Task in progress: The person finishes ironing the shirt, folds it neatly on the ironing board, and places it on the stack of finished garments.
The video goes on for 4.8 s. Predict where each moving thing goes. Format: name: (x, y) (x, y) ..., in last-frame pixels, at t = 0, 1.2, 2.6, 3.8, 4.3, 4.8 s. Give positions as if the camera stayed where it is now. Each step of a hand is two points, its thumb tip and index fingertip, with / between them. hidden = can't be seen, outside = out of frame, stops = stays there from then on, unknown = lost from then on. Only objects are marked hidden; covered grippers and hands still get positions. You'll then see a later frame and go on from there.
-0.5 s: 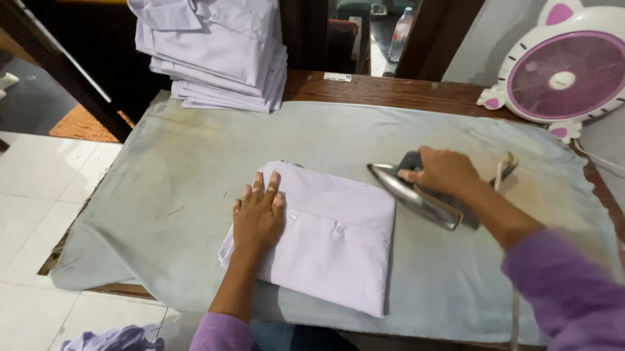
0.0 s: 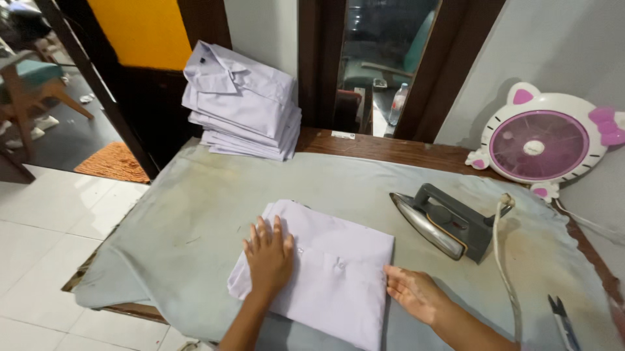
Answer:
folded lavender collared shirt: (320, 271) (304, 257) (297, 268) (294, 273) (298, 275) (308, 279)
dark grey and chrome iron: (444, 222) (444, 222) (348, 326) (305, 327) (399, 277) (333, 236)
left hand: (290, 244)/(277, 224) (189, 224)/(218, 211) (232, 259)/(228, 255) (160, 292)/(167, 282) (284, 281)/(262, 253) (282, 279)/(260, 253)
right hand: (384, 274)/(386, 275) (375, 280)/(366, 278) (325, 308)/(355, 301) (275, 333)/(301, 310) (370, 259)/(383, 261) (305, 223)/(324, 219)

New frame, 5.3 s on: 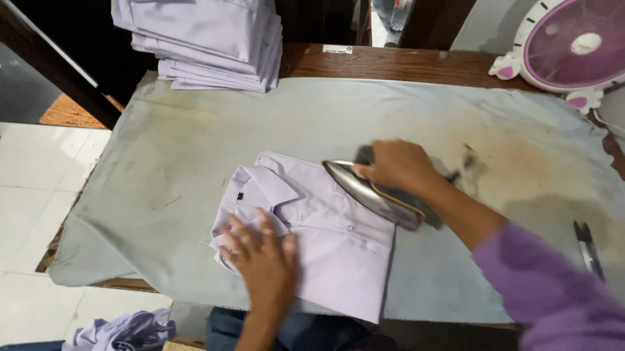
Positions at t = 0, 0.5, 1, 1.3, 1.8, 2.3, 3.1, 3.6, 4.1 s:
folded lavender collared shirt: (311, 232) (311, 232) (311, 232) (311, 232) (311, 232) (311, 232) (311, 232) (323, 234) (329, 224)
dark grey and chrome iron: (386, 190) (410, 179) (419, 165) (418, 166) (417, 169) (414, 167) (553, 118) (542, 134) (542, 134)
left hand: (301, 246)/(272, 220) (390, 299)/(377, 254) (391, 303)/(378, 258) (391, 305)/(378, 260) (390, 304)/(377, 259) (389, 305)/(375, 259) (394, 306)/(384, 259) (385, 324)/(391, 314) (354, 281)/(380, 274)
right hand: (357, 174)/(379, 169) (381, 164)/(405, 158) (407, 164)/(425, 143) (402, 162)/(420, 138) (409, 176)/(419, 143) (404, 172)/(418, 141) (542, 114)/(545, 96) (487, 208)/(473, 209) (397, 258)/(383, 237)

